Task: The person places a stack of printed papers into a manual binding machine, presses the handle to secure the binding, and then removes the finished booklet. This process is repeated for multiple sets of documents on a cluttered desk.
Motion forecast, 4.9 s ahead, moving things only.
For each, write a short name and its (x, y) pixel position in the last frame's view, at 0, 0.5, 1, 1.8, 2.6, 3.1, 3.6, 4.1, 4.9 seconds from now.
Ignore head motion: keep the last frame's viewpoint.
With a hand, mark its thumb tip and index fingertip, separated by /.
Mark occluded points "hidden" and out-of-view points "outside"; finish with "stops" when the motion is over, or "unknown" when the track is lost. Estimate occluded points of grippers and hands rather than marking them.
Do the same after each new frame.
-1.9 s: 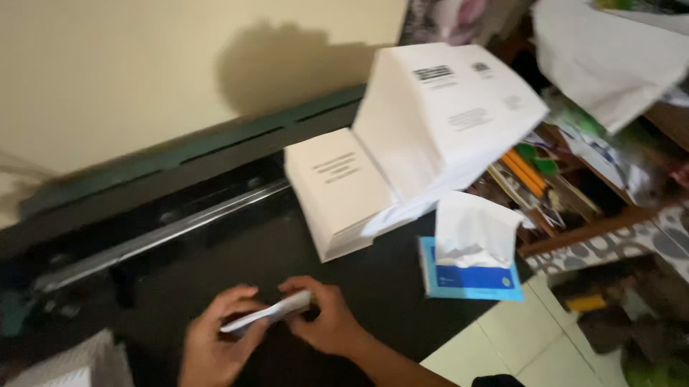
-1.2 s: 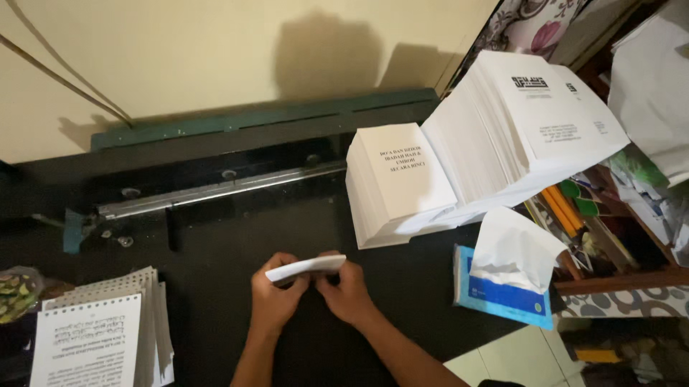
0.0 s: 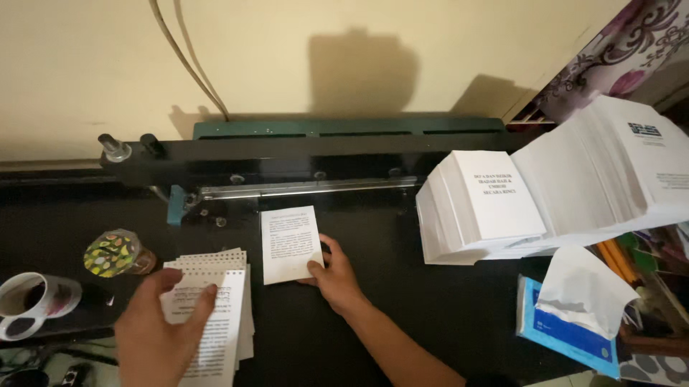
bundle of printed text pages: (292, 244) (284, 217) (282, 216) (285, 217) (306, 291) (199, 312) (208, 313) stops
left hand: (210, 296)/(179, 285) (226, 295)/(201, 267) (226, 295)/(202, 267) (228, 293)/(202, 268) (297, 317)/(298, 258) (249, 325)/(192, 312) (252, 318)/(189, 324) (404, 212)/(390, 183) (494, 156)/(494, 165)
right hand: (310, 269)/(318, 243) (299, 237)/(308, 215) (297, 236)/(308, 212) (300, 237)/(309, 213) (344, 311)/(344, 281) (370, 290)/(369, 276) (390, 285)/(384, 281) (482, 286)/(502, 252) (483, 277)/(514, 238)

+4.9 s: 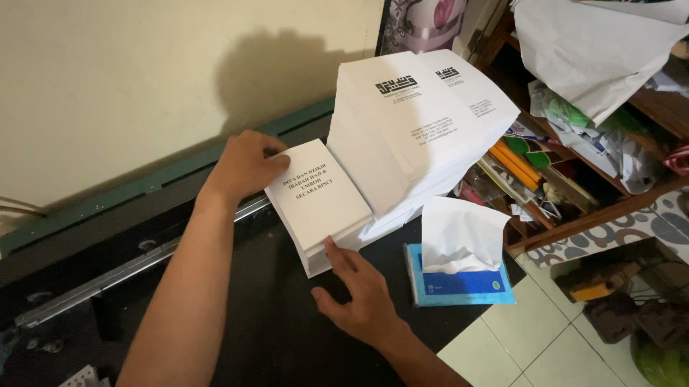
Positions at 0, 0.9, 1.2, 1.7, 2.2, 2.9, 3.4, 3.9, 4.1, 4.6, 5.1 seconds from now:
bundle of pages with title sheet: (318, 193) (290, 183) (240, 320) (249, 317) (216, 317) (152, 321) (129, 309) (131, 306) (131, 307) (128, 306) (148, 321)
left hand: (279, 165)/(294, 169) (247, 179)/(246, 172) (210, 327)/(214, 318) (248, 332)/(241, 319) (217, 338)/(214, 326) outside outside outside outside outside outside
right hand: (317, 295)/(329, 244) (377, 285)/(374, 280) (264, 358)/(287, 269) (258, 336)/(254, 321) (247, 346)/(250, 305) (171, 355)/(187, 314) (138, 335)/(155, 302) (138, 330)/(155, 296) (140, 331)/(156, 296) (139, 330)/(154, 296) (166, 355)/(182, 309)

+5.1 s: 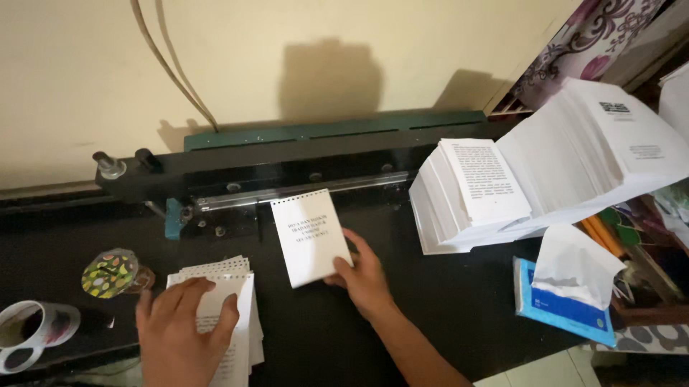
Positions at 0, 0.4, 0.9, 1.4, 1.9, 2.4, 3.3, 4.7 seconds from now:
bundle of pages with title sheet: (311, 238) (324, 313) (227, 333) (209, 321) hidden hidden hidden (207, 329)
bundle of printed text pages: (484, 180) (484, 180) (484, 180) (484, 180) (484, 180) (485, 180) (516, 162) (387, 270)
left hand: (230, 305)/(211, 293) (322, 352)/(315, 266) (277, 364)/(219, 343) (261, 333)/(201, 335) (434, 189)/(430, 157) (482, 149)/(470, 152) (525, 146)/(524, 142) (396, 283)/(393, 272)
right hand: (335, 266)/(344, 237) (385, 328)/(377, 281) (371, 301)/(357, 284) (388, 310)/(376, 305) (490, 276)/(505, 242) (479, 266)/(496, 226) (532, 267)/(531, 261) (398, 285)/(396, 273)

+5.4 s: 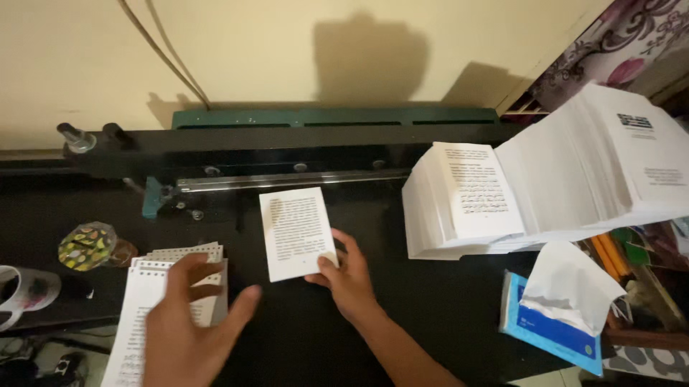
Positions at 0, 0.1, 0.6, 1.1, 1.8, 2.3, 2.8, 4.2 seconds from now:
bundle of printed text pages: (298, 233) (281, 235) (264, 214) (267, 212) (289, 238) (332, 247) (370, 216) (375, 237)
left hand: (255, 300)/(211, 266) (209, 302)/(180, 276) (191, 305)/(173, 286) (194, 320)/(175, 298) (203, 321)/(189, 303) (361, 285)/(332, 259) (399, 280)/(360, 232) (389, 279)/(379, 232)
right hand: (320, 265)/(331, 238) (301, 262)/(310, 238) (275, 241)/(288, 222) (276, 235)/(292, 217) (305, 279)/(322, 251) (356, 311)/(349, 296) (397, 256)/(384, 229) (518, 179)/(512, 184)

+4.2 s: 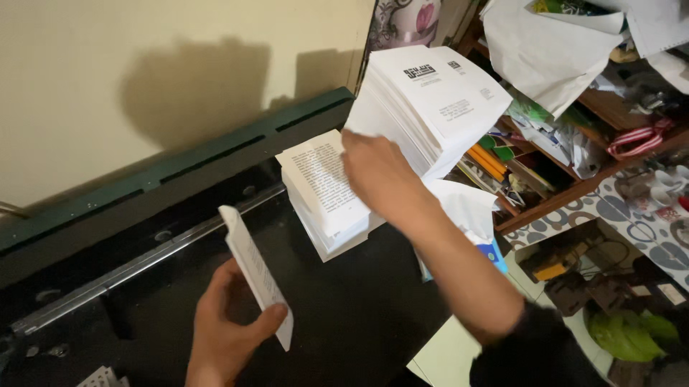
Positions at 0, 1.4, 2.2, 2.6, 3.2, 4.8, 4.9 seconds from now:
bundle of printed text pages: (256, 275) (198, 309) (118, 321) (107, 311) (103, 312) outside outside
left hand: (283, 311)/(258, 269) (223, 326)/(220, 312) outside outside outside unknown
right hand: (353, 160)/(353, 165) (252, 324)/(254, 280) (177, 322)/(181, 293) (164, 306)/(170, 279) (160, 306)/(167, 279) outside/(169, 378) outside/(175, 376)

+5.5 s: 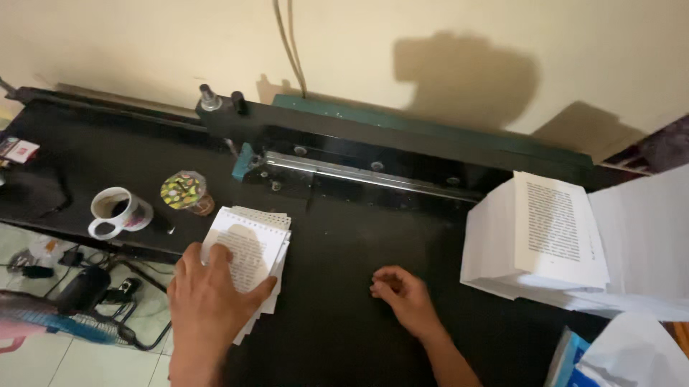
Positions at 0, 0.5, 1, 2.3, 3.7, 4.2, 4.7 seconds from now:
bundle of printed text pages: (239, 263) (386, 240) stops
bundle of printed text pages: (557, 228) (557, 228) (559, 230) (414, 268) (389, 265) (386, 271) (379, 244)
left hand: (273, 289)/(228, 268) (367, 248)/(342, 208) (568, 223)/(559, 188) (422, 265)/(420, 251) (396, 277)/(393, 269) (397, 276)/(392, 272) (387, 269)/(387, 255)
right hand: (380, 290)/(376, 283) (497, 329)/(508, 314) (532, 312)/(565, 287) (480, 316)/(517, 279) (401, 279)/(402, 276) (397, 278)/(398, 272) (403, 288)/(420, 258)

